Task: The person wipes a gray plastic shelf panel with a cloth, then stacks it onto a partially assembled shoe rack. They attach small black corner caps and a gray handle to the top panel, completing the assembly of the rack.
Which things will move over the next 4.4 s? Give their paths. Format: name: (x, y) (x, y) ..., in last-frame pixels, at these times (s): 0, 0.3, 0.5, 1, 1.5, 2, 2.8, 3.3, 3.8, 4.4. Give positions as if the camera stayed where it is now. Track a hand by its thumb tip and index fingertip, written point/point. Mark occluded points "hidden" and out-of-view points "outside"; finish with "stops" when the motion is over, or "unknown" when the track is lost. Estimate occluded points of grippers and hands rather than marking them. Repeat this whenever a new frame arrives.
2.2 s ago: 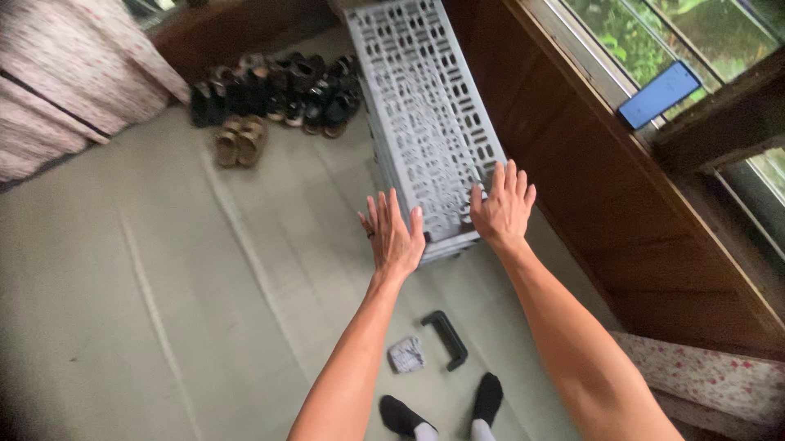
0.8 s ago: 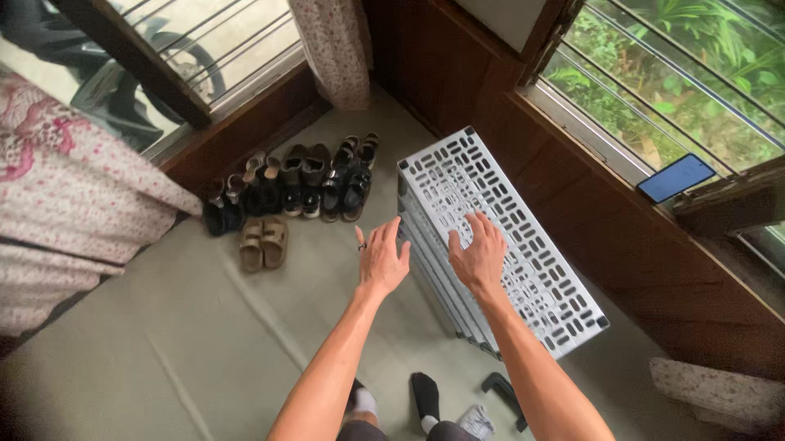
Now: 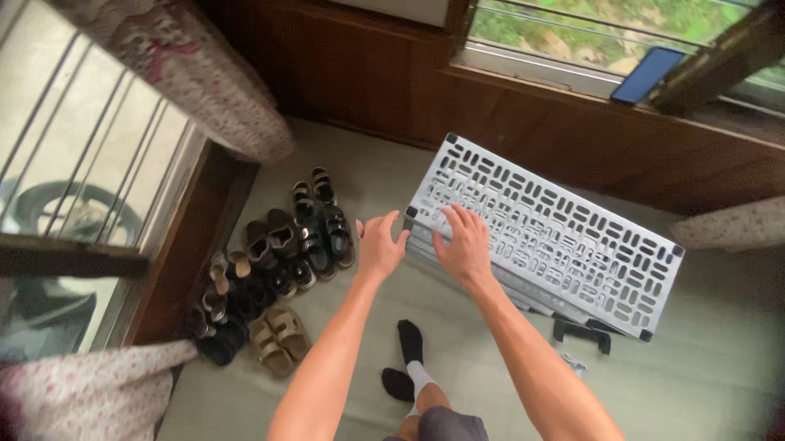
gray perforated shelf panel: (545, 236) (538, 241) (537, 235) (544, 228) (532, 222) (523, 220) (526, 213) (522, 207) stops
left hand: (407, 235)/(397, 215) (411, 229)/(409, 210) (411, 217)/(413, 203) (411, 203)/(423, 188) (409, 199)/(420, 187) (404, 199)/(414, 186) (403, 196)/(414, 185) (403, 191)/(413, 182) (404, 181)/(409, 184) (406, 178)/(411, 178)
right hand: (436, 235)/(446, 211) (432, 237)/(444, 208) (432, 230)/(447, 202) (429, 206)/(445, 181) (415, 201)/(417, 180) (415, 200)/(411, 179) (416, 202)/(412, 182) (412, 202)/(408, 184) (413, 198)/(414, 199) (417, 189)/(418, 193)

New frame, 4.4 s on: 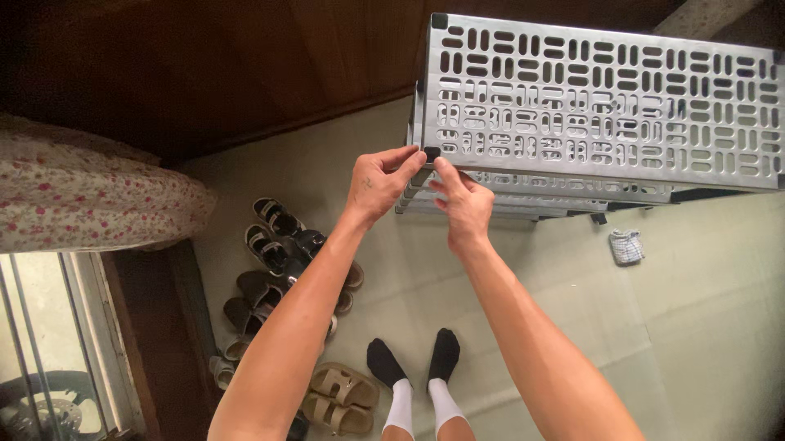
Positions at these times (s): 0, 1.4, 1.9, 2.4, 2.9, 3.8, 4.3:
gray perforated shelf panel: (607, 104) (623, 121) (641, 110) (657, 110) (669, 116) (672, 92) (682, 85)
left hand: (420, 155)/(420, 148) (430, 123)/(426, 135) (436, 104)/(427, 109) (438, 105)/(436, 124) (450, 73)/(445, 75) (480, 20)/(472, 25) (476, 25)/(464, 34)
right hand: (442, 160)/(437, 162) (470, 147)/(477, 168) (475, 112)/(499, 94) (474, 120)/(501, 98) (525, 59)/(536, 45) (494, 18)/(486, 27) (488, 14)/(484, 23)

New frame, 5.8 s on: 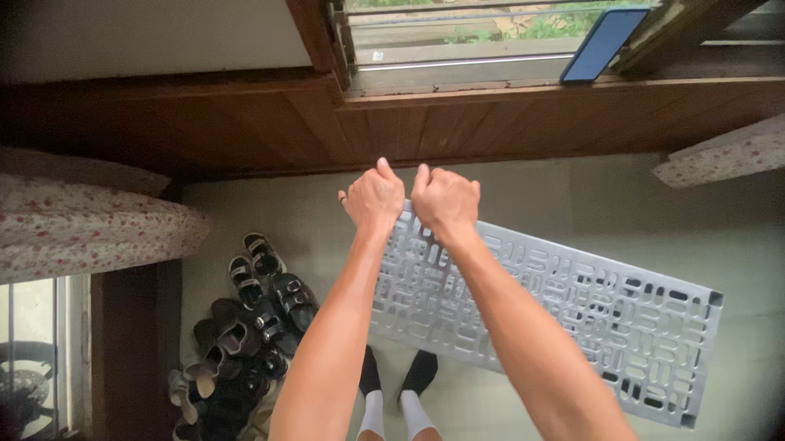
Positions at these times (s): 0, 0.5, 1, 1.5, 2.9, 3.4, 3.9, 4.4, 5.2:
gray perforated shelf panel: (540, 309) (536, 312) (545, 348) stops
dark gray U-shaped handle: hidden hidden hidden hidden (670, 386) (670, 386) (670, 386) (614, 335) (617, 342)
left hand: (382, 160)/(389, 187) (381, 163)/(380, 184) (402, 237)/(381, 206) (409, 273)/(370, 234) (656, 421)/(616, 368) outside (634, 382)/(637, 363) (582, 341)/(583, 325) (586, 344)/(585, 339)
right hand: (422, 169)/(430, 192) (420, 170)/(428, 186) (453, 253)/(477, 219) (448, 285)/(482, 250) outside/(773, 418) outside (662, 396)/(685, 385) (613, 367)/(627, 358) (611, 361)/(624, 352)

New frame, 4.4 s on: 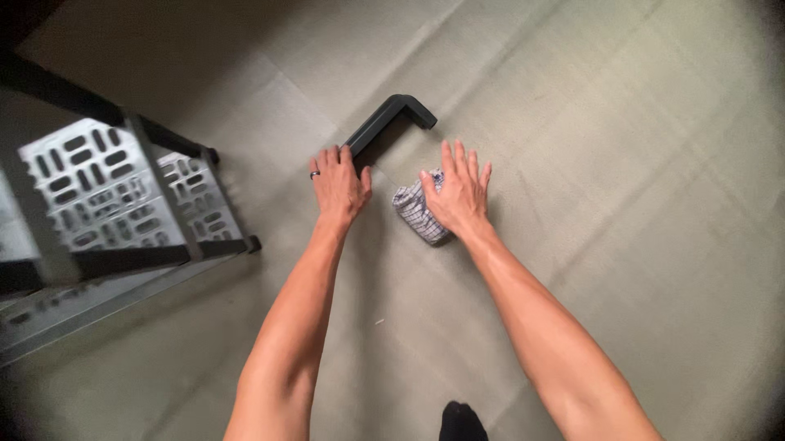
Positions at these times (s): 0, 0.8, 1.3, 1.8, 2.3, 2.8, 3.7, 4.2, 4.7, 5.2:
dark gray U-shaped handle: (374, 124) (378, 131) (399, 132) (316, 158) hidden hidden outside outside stops
dark gray U-shaped handle: (379, 131) (372, 123) (376, 129) (108, 213) hidden hidden hidden hidden hidden hidden
left hand: (366, 170)/(344, 145) (358, 171)/(351, 165) (374, 191)/(363, 182) (286, 282)/(276, 251) unknown
right hand: (423, 174)/(448, 141) (396, 168)/(420, 136) (403, 158)/(409, 168) (364, 187)/(320, 166) outside unknown

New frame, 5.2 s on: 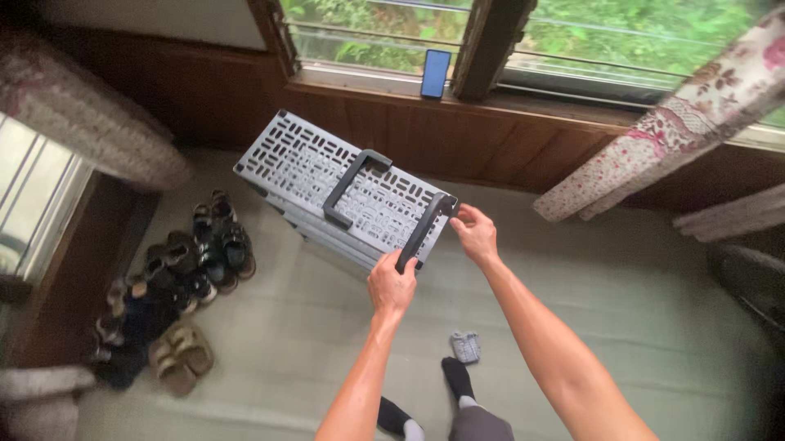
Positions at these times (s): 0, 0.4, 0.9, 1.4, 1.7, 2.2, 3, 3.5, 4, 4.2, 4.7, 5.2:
dark gray U-shaped handle: (420, 232) (426, 228) (433, 227) (433, 226) (435, 227) stops
left hand: (414, 258)/(405, 252) (420, 255)/(412, 251) (431, 254)/(418, 244) (430, 253)/(423, 243) (431, 252)/(422, 243) (429, 256)/(416, 246) (423, 275)/(413, 263) (407, 278)/(408, 264) (402, 268)/(405, 254) (403, 267)/(406, 254) (411, 275)/(412, 264) (409, 276)/(411, 265)
right hand: (453, 219)/(461, 205) (461, 203)/(459, 191) (461, 206)/(455, 194) (462, 210)/(452, 195) (462, 212)/(453, 197) (452, 213)/(453, 196) (447, 241)/(447, 237) (419, 280)/(420, 264) stops

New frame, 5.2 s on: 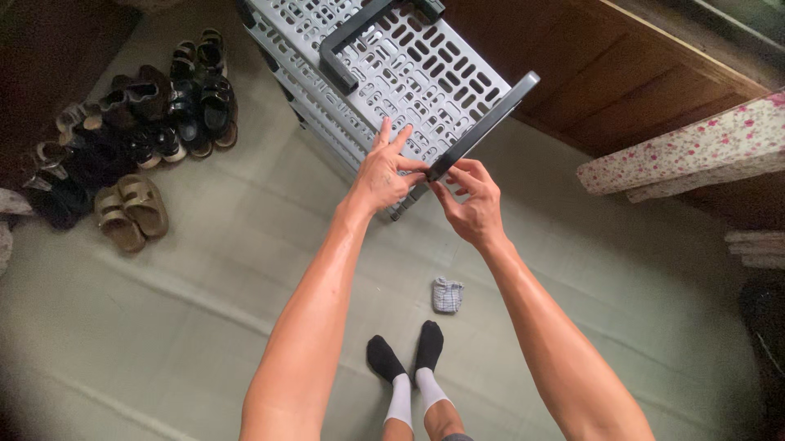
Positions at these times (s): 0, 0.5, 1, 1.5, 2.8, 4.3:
left hand: (422, 179)/(430, 164) (420, 180)/(429, 164) (423, 179)/(431, 163) (435, 185)/(431, 166) (436, 185)/(431, 163) (415, 143)/(404, 115)
right hand: (433, 186)/(437, 167) (435, 183)/(439, 162) (444, 185)/(442, 166) (452, 177)/(437, 163) (441, 178)/(441, 176) (423, 109)/(446, 125)

